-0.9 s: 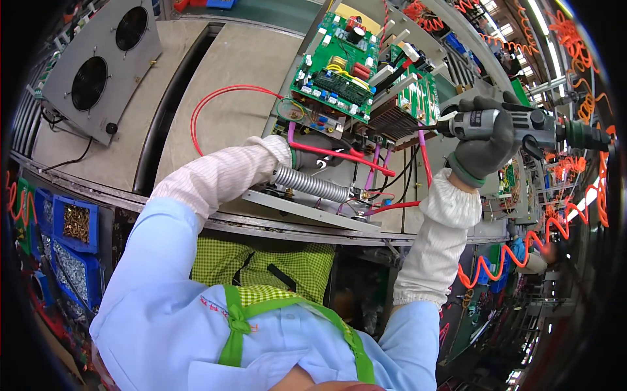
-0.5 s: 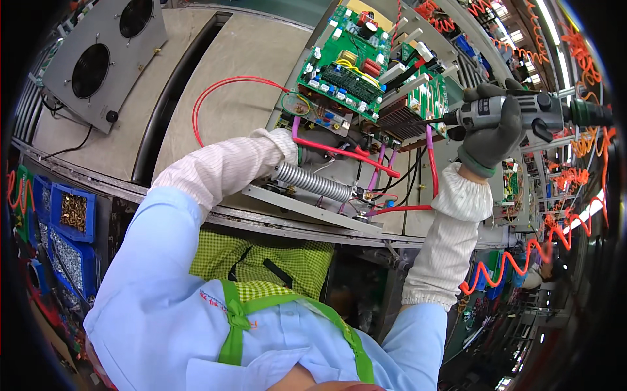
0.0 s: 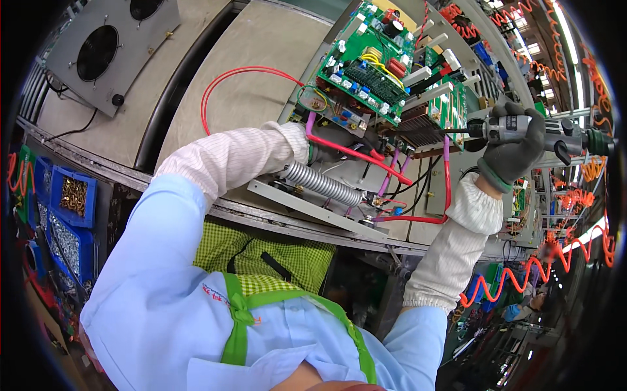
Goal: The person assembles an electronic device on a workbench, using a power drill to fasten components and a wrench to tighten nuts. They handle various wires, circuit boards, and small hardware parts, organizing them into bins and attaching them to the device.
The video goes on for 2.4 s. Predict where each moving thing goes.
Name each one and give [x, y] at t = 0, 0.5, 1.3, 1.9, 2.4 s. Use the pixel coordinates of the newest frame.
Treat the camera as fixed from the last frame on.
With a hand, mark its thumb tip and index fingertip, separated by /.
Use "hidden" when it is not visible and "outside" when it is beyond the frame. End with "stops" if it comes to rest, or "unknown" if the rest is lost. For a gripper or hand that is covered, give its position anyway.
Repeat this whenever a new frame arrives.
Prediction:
gray power drill: [532, 132] [532, 128] [529, 129] [536, 113] [572, 203]
left hand: [299, 156]/[303, 149] [292, 163]/[297, 155] [296, 162]/[296, 154] [288, 165]/[293, 155] [286, 156]/[289, 148]
right hand: [537, 120]/[525, 106] [534, 115]/[523, 97] [536, 118]/[521, 98] [529, 105]/[526, 94] [583, 201]/[580, 173]

